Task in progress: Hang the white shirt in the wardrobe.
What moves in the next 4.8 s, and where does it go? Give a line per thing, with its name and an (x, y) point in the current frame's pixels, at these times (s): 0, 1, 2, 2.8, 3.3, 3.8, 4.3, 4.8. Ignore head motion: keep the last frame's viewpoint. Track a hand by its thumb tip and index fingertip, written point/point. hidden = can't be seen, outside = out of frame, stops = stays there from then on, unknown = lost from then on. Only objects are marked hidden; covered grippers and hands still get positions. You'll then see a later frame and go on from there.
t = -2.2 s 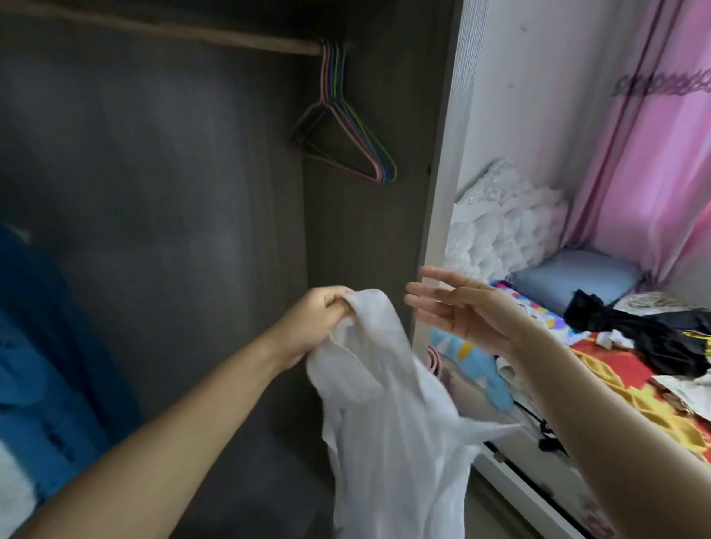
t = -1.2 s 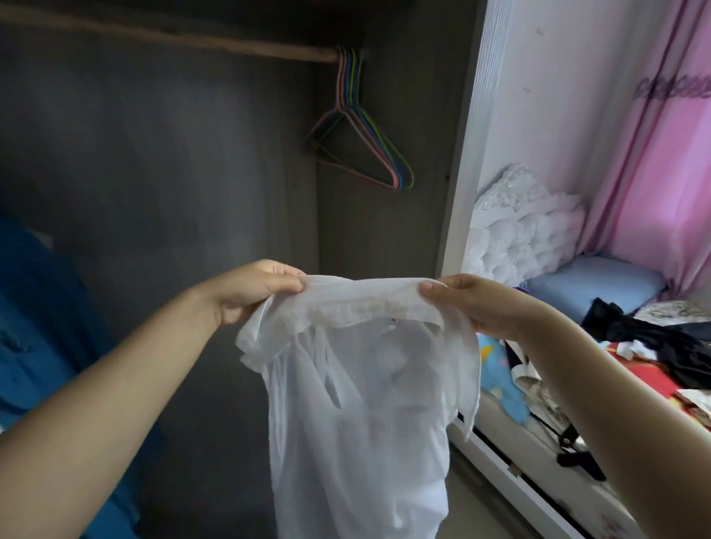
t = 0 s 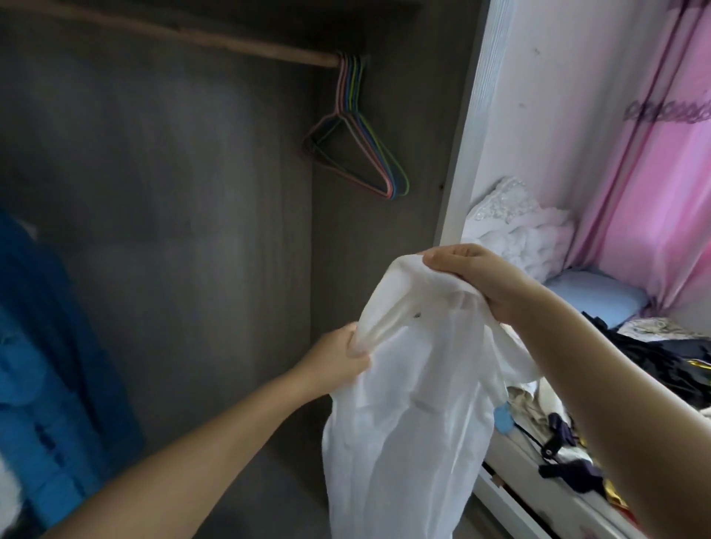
white shirt: (413, 400) (256, 287) (247, 384) (348, 444) (348, 427) (328, 435) (336, 441) (360, 445)
pink hanger: (345, 152) (344, 149) (363, 338) (408, 417) (411, 381) (431, 374) (344, 350) (362, 370)
left hand: (367, 354)/(376, 340) (270, 210)/(258, 215) (275, 280)/(267, 294) (360, 341)/(367, 334) (382, 312)/(348, 318) (392, 308)/(359, 324) (322, 316)/(308, 339) (346, 333)/(322, 348)
right hand: (424, 257)/(411, 270) (375, 147)/(369, 130) (348, 304)/(340, 324) (382, 358)/(376, 368) (375, 380)/(366, 378) (342, 400)/(341, 418) (475, 387)/(459, 390) (481, 362)/(473, 372)

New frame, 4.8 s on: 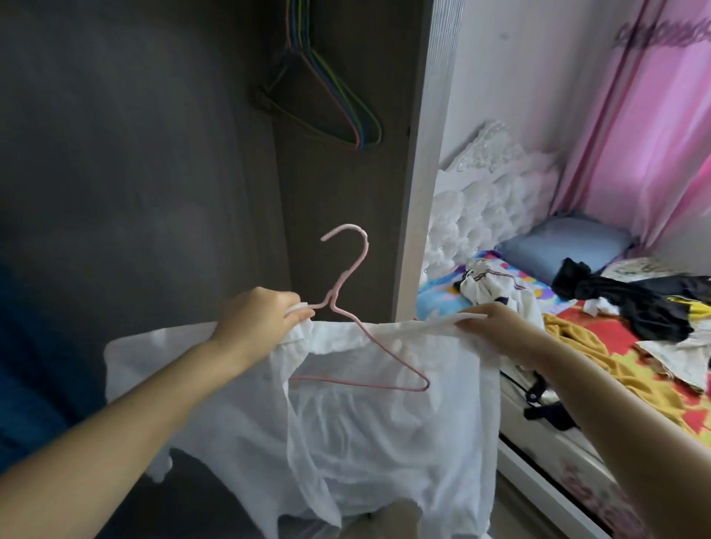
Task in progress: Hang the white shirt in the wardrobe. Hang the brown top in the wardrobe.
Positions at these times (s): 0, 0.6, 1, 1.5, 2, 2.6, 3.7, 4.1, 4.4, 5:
white shirt: (333, 422) (328, 409) (347, 381) (316, 389) (298, 397) (273, 375) outside outside outside hidden
pink hanger: (331, 345) (304, 298) (320, 259) (270, 292) (279, 307) (201, 265) outside outside outside hidden
left hand: (311, 306)/(285, 325) (276, 271)/(272, 286) (203, 276)/(210, 293) (273, 266)/(268, 283) (290, 276)/(297, 278) (176, 224)/(180, 247) outside outside outside (457, 400)/(485, 389)
right hand: (459, 324)/(451, 335) (408, 299)/(388, 275) (431, 250)/(420, 259) (381, 256)/(377, 272) (378, 257)/(371, 287) (323, 294)/(300, 261) outside outside (80, 207)/(81, 176) (517, 421)/(509, 396)

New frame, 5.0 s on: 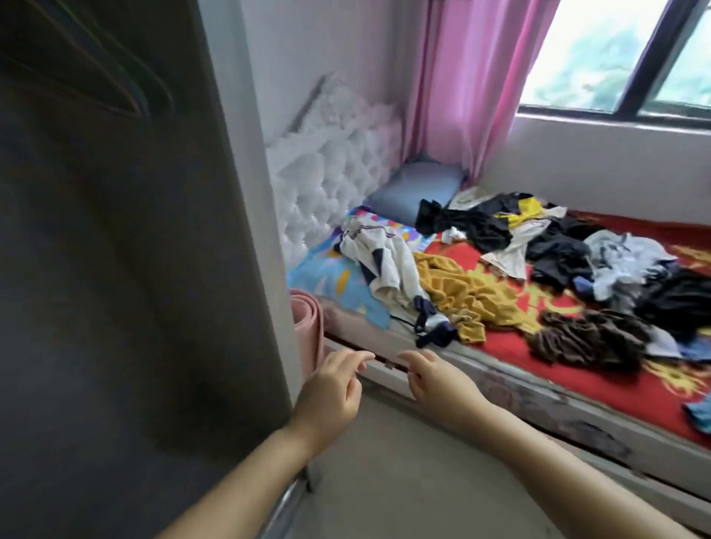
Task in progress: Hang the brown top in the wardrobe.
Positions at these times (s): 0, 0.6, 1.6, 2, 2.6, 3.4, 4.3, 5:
brown top: (589, 339) (589, 339) (589, 339) (595, 342) (618, 279) (602, 201) (568, 237) (562, 297)
left hand: (349, 376)/(372, 355) (451, 321)/(461, 315) (577, 319)/(582, 320) (577, 347)/(579, 337) (586, 261)/(592, 254) (590, 206)/(579, 193) (493, 213)/(489, 187) (549, 228)/(559, 228)
right hand: (407, 371)/(396, 349) (519, 359)/(516, 349) (623, 337)/(628, 332) (613, 357)/(616, 357) (660, 271)/(651, 270) (621, 151)/(621, 150) (573, 181)/(579, 177) (550, 218)/(535, 211)

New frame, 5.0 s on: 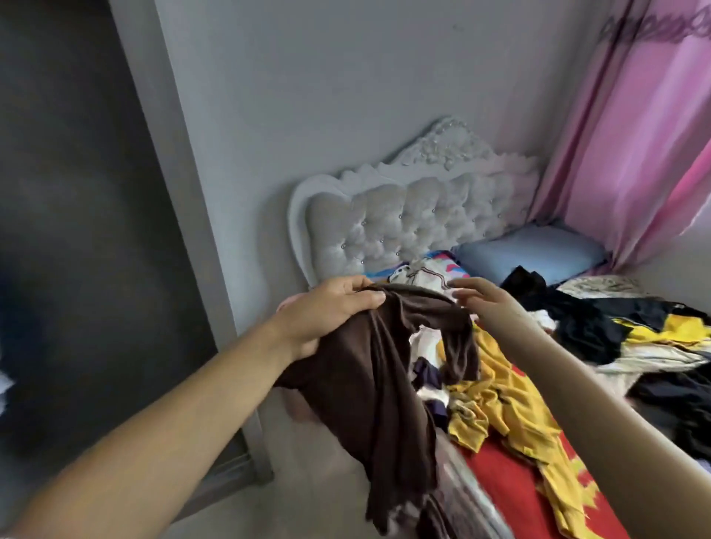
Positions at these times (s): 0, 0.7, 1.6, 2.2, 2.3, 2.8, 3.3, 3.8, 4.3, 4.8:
brown top: (378, 389) (49, 439) outside (79, 270) (88, 268) (42, 237) (12, 221) (28, 252) (26, 253) (73, 277)
pink hanger: hidden hidden (38, 61) (38, 61) (38, 61) (64, 59) (98, 50) outside outside outside
left hand: (383, 299)/(386, 302) (17, 265)/(23, 258) outside (50, 226)/(54, 234) (40, 217)/(50, 227) (55, 167)/(54, 170) (32, 157)/(28, 161) (45, 184)/(40, 193) (48, 177)/(40, 178) (23, 204)/(20, 201)
right hand: (462, 304)/(443, 287) (69, 321)/(83, 285) outside (17, 176)/(52, 200) (37, 177)/(65, 201) (84, 49)/(91, 35) (133, 38)/(137, 31) (71, 122)/(57, 137) (52, 137)/(34, 165) (60, 202)/(57, 224)

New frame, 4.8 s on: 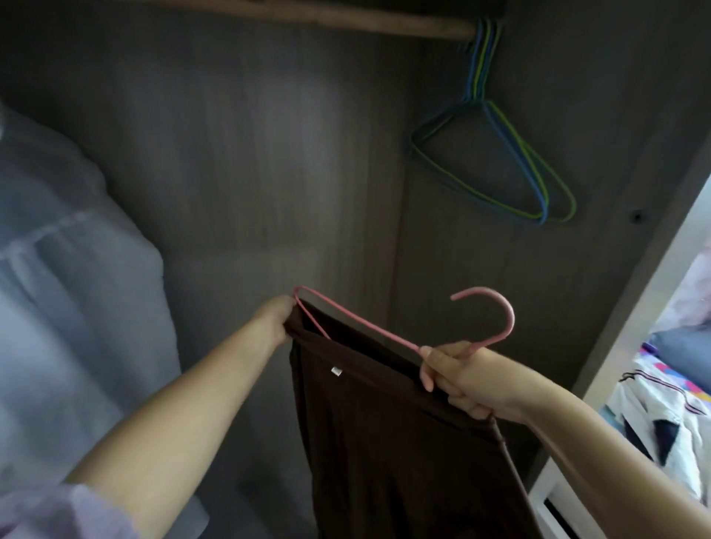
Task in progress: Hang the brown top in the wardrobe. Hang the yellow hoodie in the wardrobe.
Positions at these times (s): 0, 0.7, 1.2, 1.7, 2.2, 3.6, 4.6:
brown top: (405, 450) (389, 419) (374, 436) (217, 363) (2, 258) (152, 339) hidden
pink hanger: (417, 361) (417, 301) (364, 296) (183, 188) outside hidden hidden
left hand: (292, 307)/(301, 308) (404, 316)/(396, 317) (378, 355)/(339, 304) (177, 257)/(170, 271) outside (431, 380)/(440, 368) outside
right hand: (418, 342)/(425, 382) (396, 292)/(392, 286) (346, 278)/(331, 264) (152, 209)/(181, 229) outside (473, 388)/(462, 369) outside

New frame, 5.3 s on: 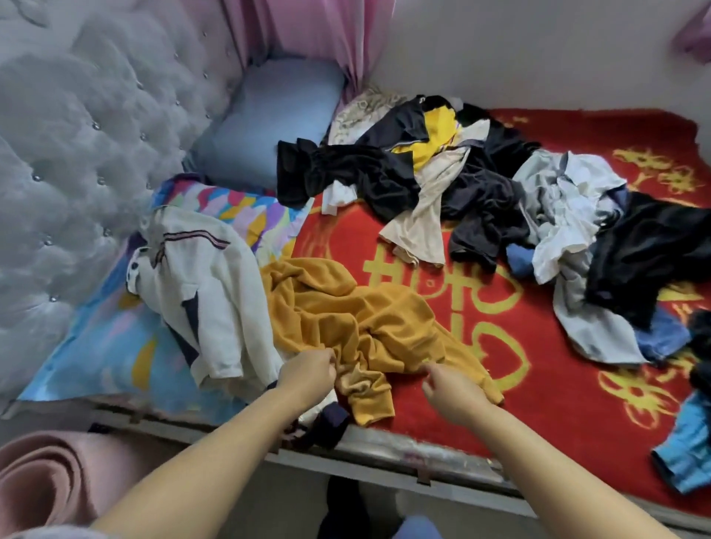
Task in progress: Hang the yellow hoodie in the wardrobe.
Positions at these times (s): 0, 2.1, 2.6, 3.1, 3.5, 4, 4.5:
yellow hoodie: (355, 328) (399, 169) (292, 472) outside hidden hidden hidden
left hand: (330, 358)/(336, 361) (313, 165)/(321, 155) (256, 404)/(290, 472) unknown
right hand: (422, 377)/(417, 366) outside (354, 523)/(334, 361) unknown

